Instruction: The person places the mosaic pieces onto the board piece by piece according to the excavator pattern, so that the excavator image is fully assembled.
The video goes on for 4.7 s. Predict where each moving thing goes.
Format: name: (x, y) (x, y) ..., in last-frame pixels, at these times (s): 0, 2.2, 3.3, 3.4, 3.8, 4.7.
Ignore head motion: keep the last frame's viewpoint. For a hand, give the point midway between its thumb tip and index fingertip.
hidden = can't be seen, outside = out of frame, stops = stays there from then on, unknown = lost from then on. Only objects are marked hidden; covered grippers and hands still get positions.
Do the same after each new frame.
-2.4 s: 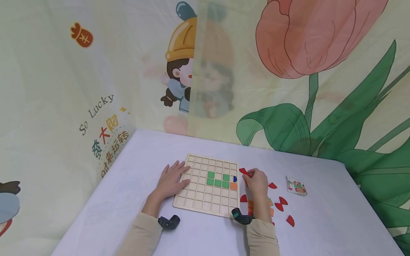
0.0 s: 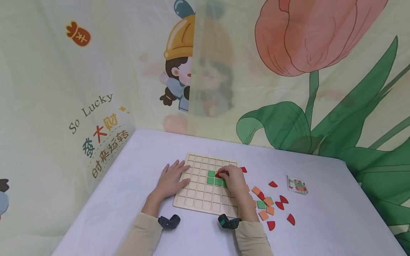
red quarter-circle tile: (261, 196) hidden (262, 180) (262, 180) (260, 176) (240, 176)
right hand: (218, 174) (253, 187) (257, 182) (257, 182) (257, 178) (235, 178)

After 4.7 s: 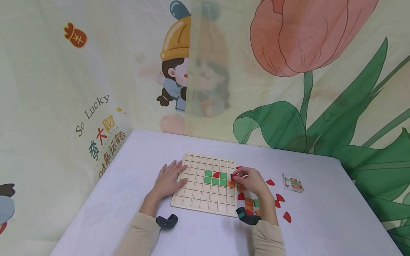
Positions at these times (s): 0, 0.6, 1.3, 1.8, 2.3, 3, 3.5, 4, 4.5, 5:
red quarter-circle tile: (236, 175) (208, 186) stops
orange square tile: hidden (265, 199) (265, 199) (265, 199) (265, 199) hidden hidden (262, 196) (257, 192) (257, 189)
right hand: (232, 177) (207, 185) (209, 185) (206, 186) (207, 187) (236, 177) (259, 189) (259, 196) (254, 191) (253, 189)

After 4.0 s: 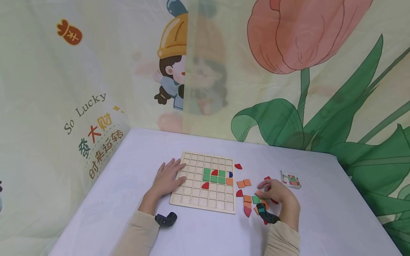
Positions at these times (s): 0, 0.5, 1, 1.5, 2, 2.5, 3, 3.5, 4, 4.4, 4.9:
orange square tile: (260, 193) (255, 190) (255, 186) (254, 184) (218, 182) (214, 186) stops
right hand: (257, 193) (252, 188) (251, 186) (250, 184) (217, 181) (212, 186) (211, 186) (233, 179) (243, 182) (245, 181) (243, 176)

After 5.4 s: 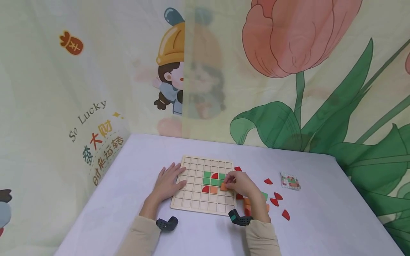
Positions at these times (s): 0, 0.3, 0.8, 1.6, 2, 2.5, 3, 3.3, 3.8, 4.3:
red quarter-circle tile: (240, 197) (240, 197) (240, 197) (240, 197) (240, 197) (240, 197) (241, 193) (242, 187) (241, 187) (231, 187)
right hand: (223, 185) (220, 188) (221, 189) (220, 190) (220, 192) (224, 189) (238, 194) (238, 190) (238, 189) (230, 189)

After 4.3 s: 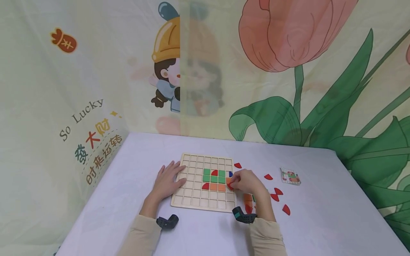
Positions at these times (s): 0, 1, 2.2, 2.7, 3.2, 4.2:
red quarter-circle tile: (238, 166) (238, 166) (238, 166) (237, 166) (237, 170) (242, 176)
right hand: (229, 186) (229, 189) (234, 174) (233, 171) (235, 173) (237, 179)

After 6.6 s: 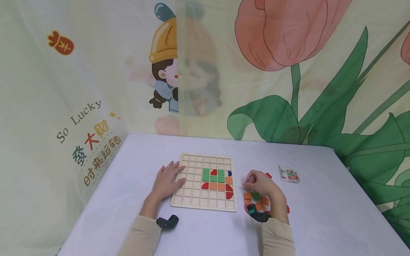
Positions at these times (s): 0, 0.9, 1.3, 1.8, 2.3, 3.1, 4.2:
orange square tile: (247, 185) (244, 182) (240, 180) (219, 190) (221, 192) stops
orange square tile: (247, 196) (247, 196) (247, 196) (247, 196) (247, 196) (247, 196) (242, 186)
right hand: (243, 185) (244, 184) (240, 181) (219, 189) (221, 191) (226, 192) (240, 187)

